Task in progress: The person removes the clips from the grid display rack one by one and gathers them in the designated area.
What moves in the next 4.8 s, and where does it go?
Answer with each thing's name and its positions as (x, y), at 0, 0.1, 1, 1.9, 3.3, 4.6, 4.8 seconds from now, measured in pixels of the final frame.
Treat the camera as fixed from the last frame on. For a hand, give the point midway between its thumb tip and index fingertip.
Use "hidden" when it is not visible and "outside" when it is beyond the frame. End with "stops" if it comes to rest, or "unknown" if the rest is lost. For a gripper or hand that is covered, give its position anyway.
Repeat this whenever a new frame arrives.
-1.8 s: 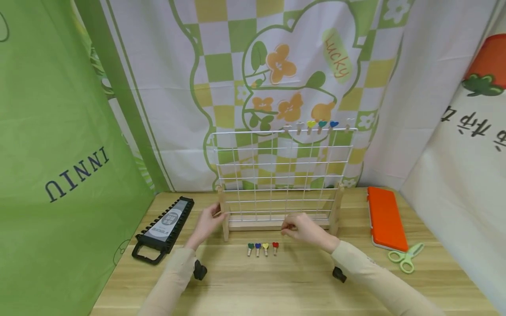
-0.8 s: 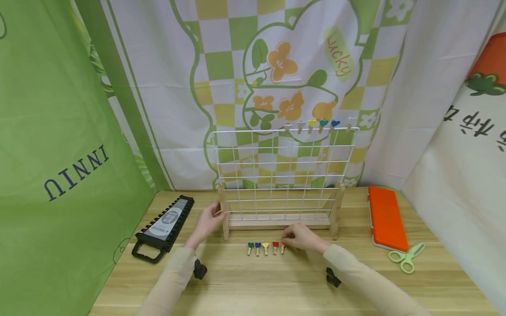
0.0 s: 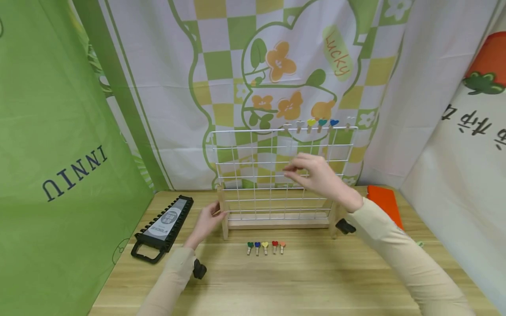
white heart clip: (286, 128) (286, 128) (286, 129) (291, 159) (291, 247) stops
right hand: (289, 174) (290, 158) (289, 128) (296, 157) (292, 240) (295, 201) (299, 174)

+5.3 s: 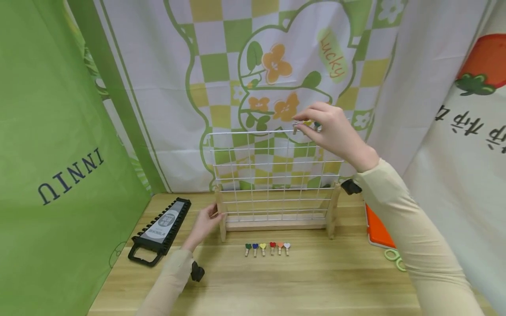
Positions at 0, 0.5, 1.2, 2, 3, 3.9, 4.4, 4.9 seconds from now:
white heart clip: (296, 128) (296, 128) (296, 129) (297, 166) (296, 243) (293, 248) stops
right hand: (298, 125) (297, 126) (298, 128) (301, 165) (296, 235) (293, 241) (296, 240) (301, 199)

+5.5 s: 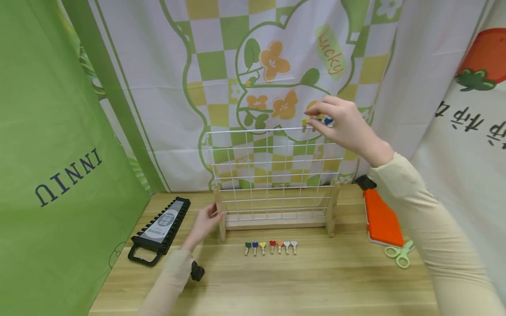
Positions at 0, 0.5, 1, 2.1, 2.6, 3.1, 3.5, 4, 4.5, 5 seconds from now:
yellow heart clip: (304, 125) (305, 126) (304, 127) (304, 212) (304, 243) (302, 246) stops
right hand: (310, 121) (307, 122) (307, 125) (306, 211) (305, 235) (303, 239) (302, 239) (304, 236) (309, 187) (323, 125)

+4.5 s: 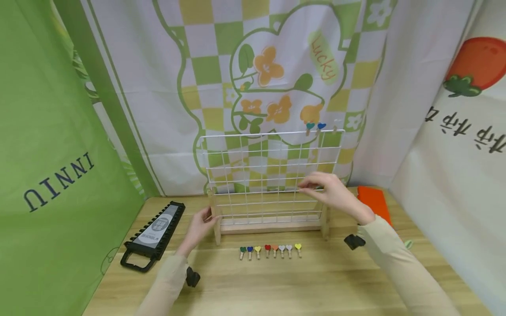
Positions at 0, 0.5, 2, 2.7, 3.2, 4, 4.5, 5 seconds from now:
teal heart clip: (309, 128) (309, 128) (309, 127) (313, 174) (305, 230) (306, 250) stops
right hand: (303, 190) (316, 129) (313, 124) (317, 171) (307, 224) (307, 243) stops

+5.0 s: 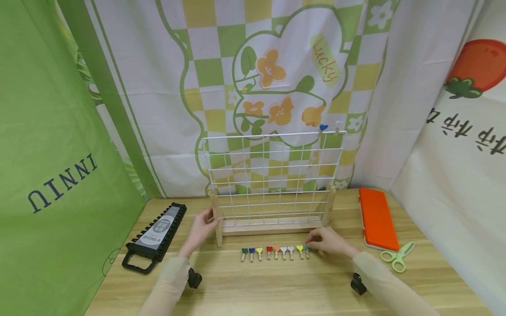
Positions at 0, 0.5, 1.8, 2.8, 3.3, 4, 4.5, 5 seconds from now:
blue heart clip: (323, 129) (323, 129) (322, 130) (323, 162) (317, 222) (316, 251) stops
right hand: (309, 242) (321, 189) (326, 130) (328, 162) (320, 219) (317, 246) stops

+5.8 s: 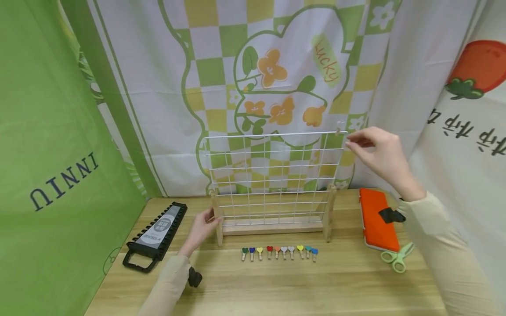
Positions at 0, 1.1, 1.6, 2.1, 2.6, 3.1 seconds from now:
pale pink heart clip: (338, 128) (338, 128) (337, 129) (333, 166) (326, 216) (325, 252)
right hand: (349, 144) (343, 127) (343, 126) (339, 164) (330, 212) (326, 244)

